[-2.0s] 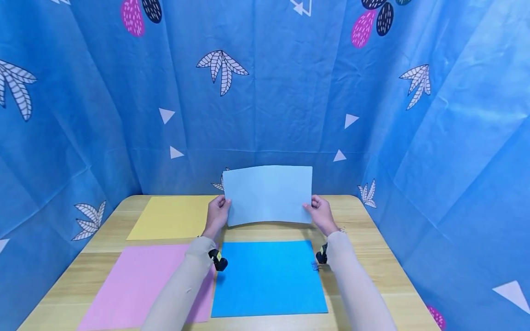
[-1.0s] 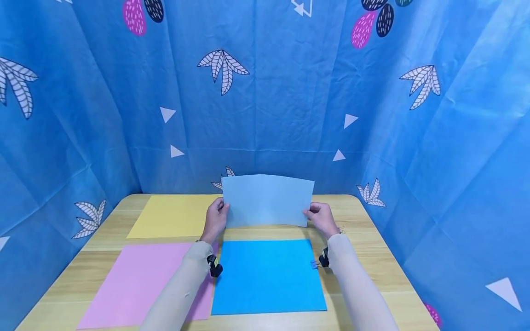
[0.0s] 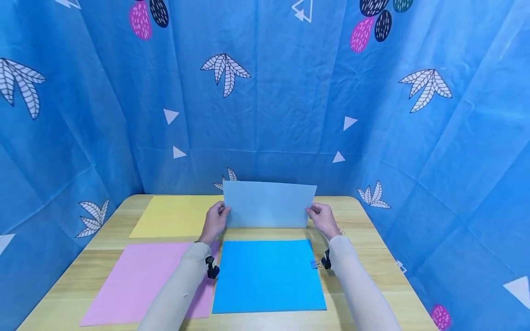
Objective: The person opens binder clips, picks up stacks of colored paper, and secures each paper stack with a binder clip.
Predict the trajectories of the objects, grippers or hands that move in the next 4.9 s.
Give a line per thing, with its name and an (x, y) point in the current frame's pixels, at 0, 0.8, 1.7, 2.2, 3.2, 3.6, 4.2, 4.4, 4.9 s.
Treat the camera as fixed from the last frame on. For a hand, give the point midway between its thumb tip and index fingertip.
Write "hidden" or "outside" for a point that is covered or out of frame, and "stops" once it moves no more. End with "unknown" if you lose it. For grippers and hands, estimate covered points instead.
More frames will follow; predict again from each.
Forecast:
light blue paper stack: (268, 205) (262, 213) (256, 219) (255, 219) (257, 221) stops
teal binder clip: hidden hidden (340, 265) (340, 265) (333, 245) (315, 227) (309, 223) stops
left hand: (226, 206) (218, 215) (210, 221) stops
right hand: (303, 211) (300, 213) (337, 222) (344, 260) (334, 245) (318, 228) (311, 225) (310, 225) (311, 221)

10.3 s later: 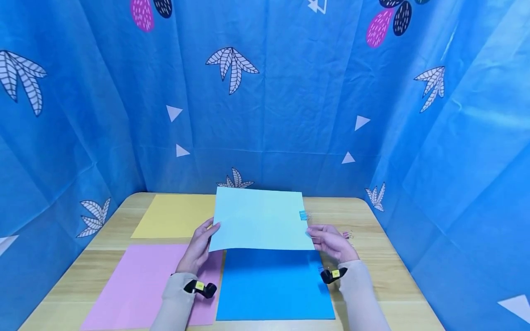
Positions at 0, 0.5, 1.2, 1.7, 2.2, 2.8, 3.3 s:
light blue paper stack: (260, 218) (262, 220) (274, 214) (273, 220) (272, 223) (273, 218) (273, 218)
teal binder clip: (304, 215) (305, 211) (313, 209) (311, 212) (310, 216) (308, 212) (309, 211)
left hand: (214, 222) (218, 222) (224, 229) (225, 232) (225, 235) (227, 233) (229, 232)
right hand: (303, 230) (303, 228) (312, 224) (311, 225) (310, 225) (310, 222) (311, 219)

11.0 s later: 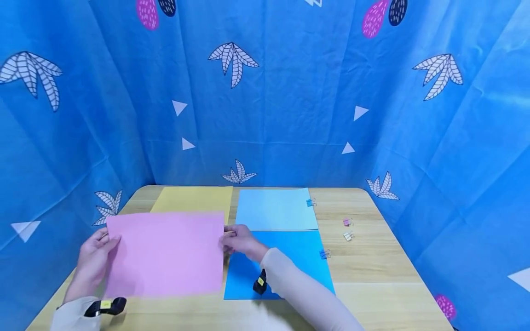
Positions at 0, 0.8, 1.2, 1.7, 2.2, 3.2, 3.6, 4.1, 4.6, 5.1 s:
pink paper stack: (166, 255) (163, 235) (164, 230) (179, 223) (217, 222) (256, 211) (254, 212) (255, 215) (253, 221) (252, 223)
right hand: (215, 237) (211, 224) (212, 227) (226, 217) (263, 213) (297, 211) (309, 211) (352, 214) (349, 219) (350, 219)

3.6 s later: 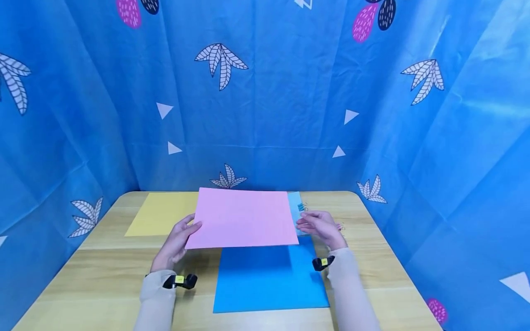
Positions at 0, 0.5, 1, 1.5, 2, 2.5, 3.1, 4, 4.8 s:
pink paper stack: (243, 218) (244, 221) (242, 228) stops
pink binder clip: (339, 226) (339, 226) (338, 226) (339, 226) (327, 216) (310, 216) (297, 216) (293, 219) (290, 220)
left hand: (196, 217) (198, 221) (195, 228) stops
right hand: (300, 216) (342, 218) (339, 223) (340, 224) (328, 216) (311, 216) (299, 216) (301, 221) (299, 221)

